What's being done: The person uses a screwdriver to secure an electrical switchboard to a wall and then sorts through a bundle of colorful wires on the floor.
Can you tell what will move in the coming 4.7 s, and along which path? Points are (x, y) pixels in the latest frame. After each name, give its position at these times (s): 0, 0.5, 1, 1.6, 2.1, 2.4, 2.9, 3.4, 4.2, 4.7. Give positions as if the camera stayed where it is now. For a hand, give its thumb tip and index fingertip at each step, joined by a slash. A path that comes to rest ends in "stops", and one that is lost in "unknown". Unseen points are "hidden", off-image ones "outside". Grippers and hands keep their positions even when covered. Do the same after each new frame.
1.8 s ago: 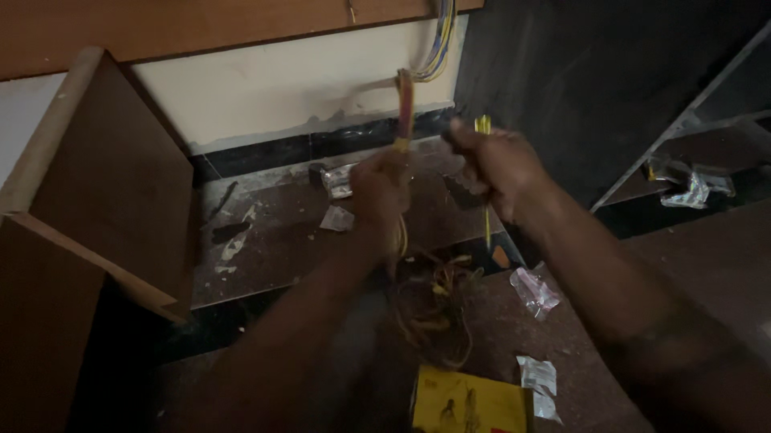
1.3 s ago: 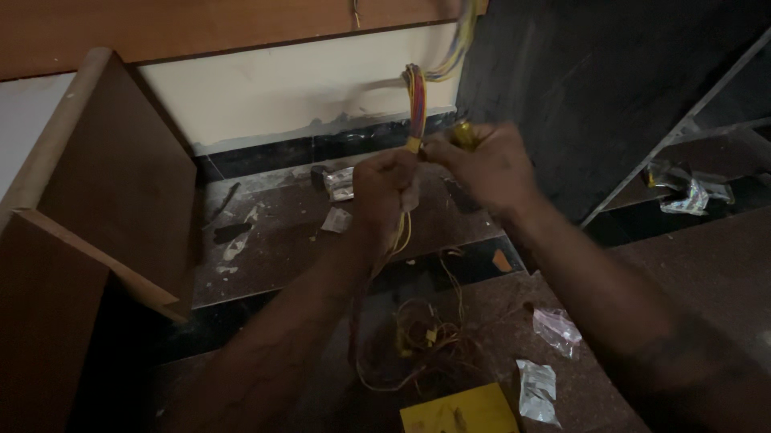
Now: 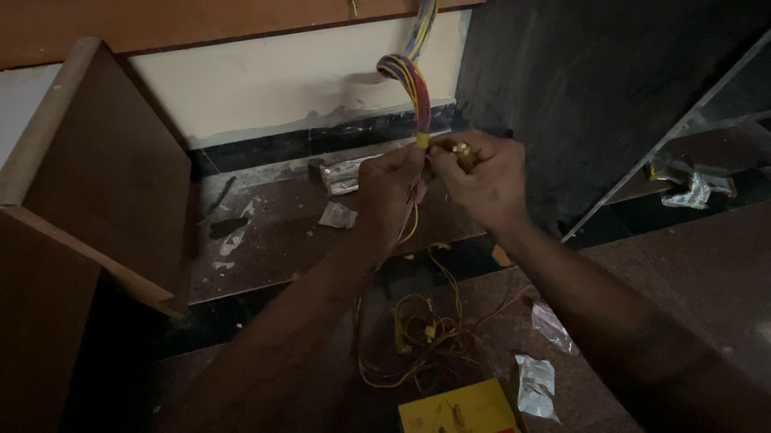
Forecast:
bundle of colorful wires: (417, 178) (426, 175) (396, 170) (408, 178) (415, 184) (432, 181) (453, 177) (441, 183) (437, 188) (428, 184)
yellow screwdriver: (465, 156) (457, 153) (498, 154) (442, 139) (440, 185) (477, 129) (499, 103) (451, 122) (466, 125) (464, 124)
strip of yellow tape: (422, 141) (433, 145) (399, 119) (412, 146) (419, 152) (436, 157) (457, 163) (450, 166) (439, 170) (442, 166)
left hand: (418, 151)/(434, 156) (425, 163)/(441, 155) (394, 134)/(409, 144) (409, 155)/(421, 171) (403, 153)/(417, 185) (442, 173)/(445, 190) (460, 180)/(457, 182) (427, 160)/(455, 177) (431, 165)/(446, 168) (441, 171)/(438, 166)
right hand: (436, 149)/(431, 146) (439, 156)/(454, 157) (462, 147)/(460, 150) (423, 141)/(433, 149) (416, 150)/(412, 169) (442, 148)/(459, 160) (461, 101)/(476, 110) (438, 138)/(433, 112) (427, 138)/(434, 157) (431, 120)/(436, 146)

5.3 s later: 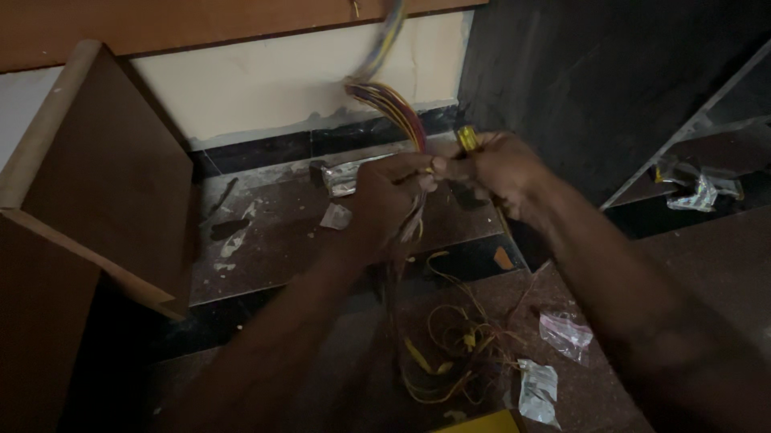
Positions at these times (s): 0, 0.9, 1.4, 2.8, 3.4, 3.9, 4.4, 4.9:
bundle of colorful wires: (420, 186) (420, 182) (426, 179) (429, 182) (438, 179) (436, 179) (425, 125) (401, 175)
yellow screwdriver: (475, 154) (462, 144) (461, 146) (460, 167) (478, 157) (497, 165) (447, 169) (458, 151)
strip of yellow tape: (428, 171) (419, 157) (427, 153) hidden (429, 154) (395, 149) (388, 141) (409, 138)
left hand: (431, 180)/(439, 169) (427, 166)/(425, 157) (419, 158)/(440, 176) (437, 192)/(393, 120) (435, 155)/(446, 174) (444, 163)/(415, 110) (449, 170)/(395, 117) (410, 170)/(413, 179)
right hand: (437, 165)/(436, 171) (428, 139)/(424, 157) (437, 148)/(432, 159) (436, 182)/(435, 169) (461, 125)/(452, 148) (468, 143)/(472, 171) (418, 183)/(433, 161) (434, 162)/(433, 172)

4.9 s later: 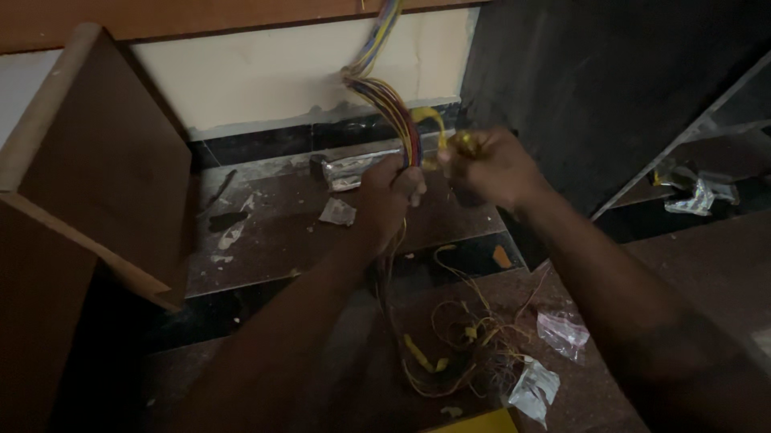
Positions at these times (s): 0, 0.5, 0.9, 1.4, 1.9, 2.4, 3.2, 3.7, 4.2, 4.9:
bundle of colorful wires: (410, 168) (406, 188) (362, 186) (391, 197) (432, 209) (453, 207) (449, 212) (431, 198) (425, 210) (435, 199)
yellow screwdriver: (470, 146) (536, 128) (531, 187) (497, 181) (497, 175) (468, 184) (464, 196) (449, 198) (444, 197) (463, 157)
strip of yellow tape: (434, 126) (519, 116) (508, 210) (475, 207) (454, 294) stops
strip of yellow tape: (347, 77) (370, 97) (337, 121) (370, 148) (427, 160) (441, 182) (440, 187) (424, 186) (409, 186) (427, 168)
left hand: (419, 163)/(422, 173) (434, 192)/(427, 205) (374, 172)/(386, 177) (388, 181)/(401, 183) (433, 217)/(441, 220) (443, 216)/(447, 205) (432, 182)/(445, 186) (433, 194)/(434, 206) (403, 189)/(415, 191) (434, 177)/(444, 185)
right hand: (445, 156)/(443, 166) (503, 122)/(501, 136) (514, 206)/(518, 205) (482, 204)/(493, 206) (468, 182)/(479, 191) (448, 198)/(442, 203) (452, 210)/(443, 213) (437, 212)/(436, 204) (417, 211)/(418, 211) (439, 158)/(433, 164)

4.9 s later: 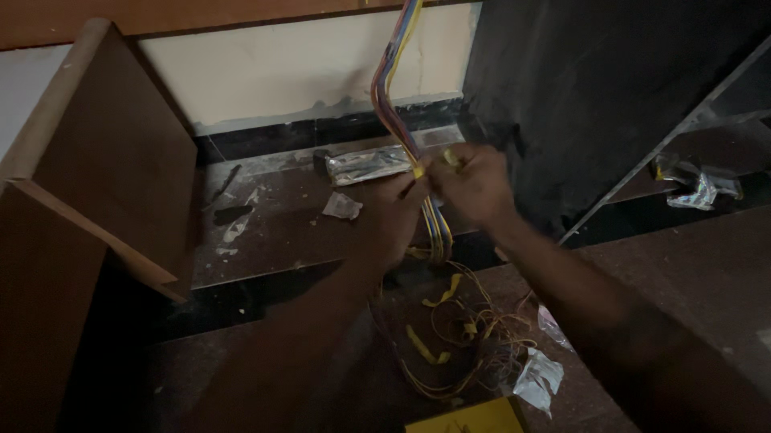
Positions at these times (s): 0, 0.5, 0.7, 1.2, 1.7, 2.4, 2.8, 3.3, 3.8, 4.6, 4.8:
bundle of colorful wires: (428, 202) (450, 213) (461, 216) (459, 218) (454, 204) (432, 206) (397, 197) (402, 199) (411, 200) (407, 209) (409, 211)
yellow screwdriver: (454, 160) (469, 192) (467, 188) (459, 175) (464, 166) (453, 183) (462, 176) (423, 150) (474, 141) (485, 196) (455, 228)
strip of yellow tape: (419, 172) (449, 189) (448, 193) (436, 194) (450, 165) (434, 176) (372, 149) (394, 152) (443, 138) (465, 160) (426, 199)
left hand: (426, 180)/(436, 188) (451, 202)/(470, 209) (457, 204)/(472, 193) (461, 201)/(460, 177) (456, 190)/(459, 189) (424, 181)/(449, 188) (390, 159)/(396, 146) (398, 157)/(398, 160) (416, 167)/(420, 163) (407, 177)/(413, 185) (425, 169)/(424, 182)
right hand: (430, 162)/(425, 167) (456, 198)/(450, 209) (451, 214)/(451, 223) (447, 187)/(427, 171) (448, 173)/(450, 172) (440, 193)/(438, 192) (432, 172)/(442, 187) (388, 159)/(399, 138) (454, 147)/(450, 153) (471, 175)/(467, 184) (439, 212)/(441, 225)

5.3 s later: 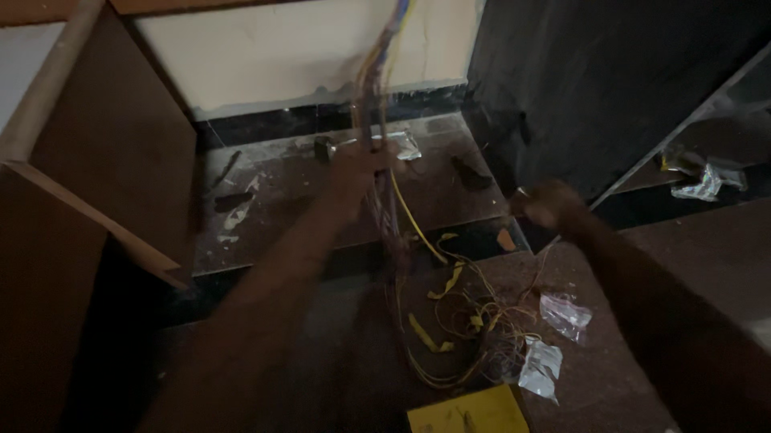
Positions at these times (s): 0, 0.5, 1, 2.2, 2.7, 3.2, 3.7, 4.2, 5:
bundle of colorful wires: (383, 192) (370, 186) (360, 204) (373, 218) (358, 230) (403, 226) (401, 204) (370, 222) (383, 212)
yellow screwdriver: (522, 195) (556, 197) (541, 210) hidden (466, 287) (443, 261) (579, 184) (429, 258) (486, 217)
strip of yellow tape: (449, 283) (449, 283) (449, 283) (492, 232) (427, 205) stops
yellow cardboard box: (469, 413) (469, 413) (469, 413) (461, 407) (563, 365) stops
left hand: (394, 149)/(396, 152) (378, 143)/(376, 143) (362, 184)/(354, 177) (361, 212)/(351, 208) (344, 196)/(347, 200) (407, 221)/(416, 207) (334, 183)/(330, 184) (350, 173)/(353, 176) (315, 132)/(329, 132)
right hand: (509, 203)/(507, 210) (534, 200)/(543, 193) (519, 212)/(535, 206) (479, 397)/(488, 368) (474, 310)/(472, 279) (425, 285)/(423, 259) (555, 168)/(552, 179) (412, 285)/(424, 271) (496, 223)/(488, 208)

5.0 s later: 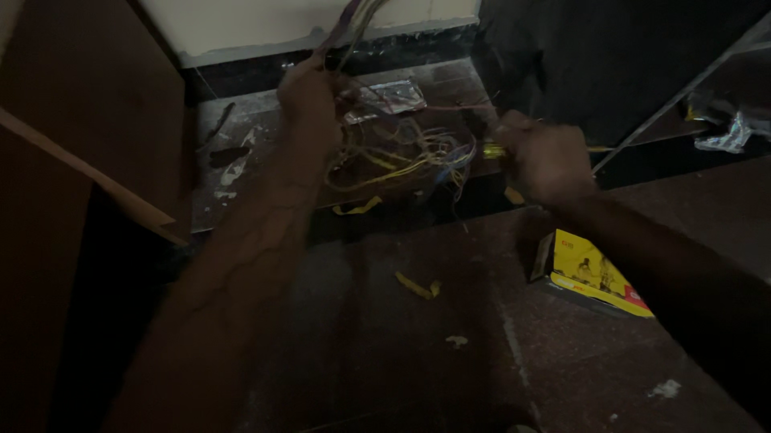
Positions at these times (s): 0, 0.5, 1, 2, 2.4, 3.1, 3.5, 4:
bundle of colorful wires: (392, 144) (416, 144) (437, 137) (430, 145) (419, 159) (406, 180) (424, 193) (398, 190)
yellow screwdriver: (500, 150) (455, 131) (531, 114) (569, 97) (519, 126) (456, 239) (443, 220) (426, 195)
left hand: (318, 54)/(334, 55) (437, 76)/(433, 44) (447, 245)/(460, 215) (337, 241)/(339, 238) (350, 246)/(351, 241) (357, 278)/(346, 279) (300, 257)/(294, 255) (364, 228)/(366, 222)
right hand: (510, 156)/(503, 141) (443, 150)/(453, 137) (494, 103)/(495, 120) (535, 81)/(532, 102) (505, 141)/(509, 118) (457, 249)/(445, 233) (551, 215)/(559, 205) (426, 215)/(415, 184)

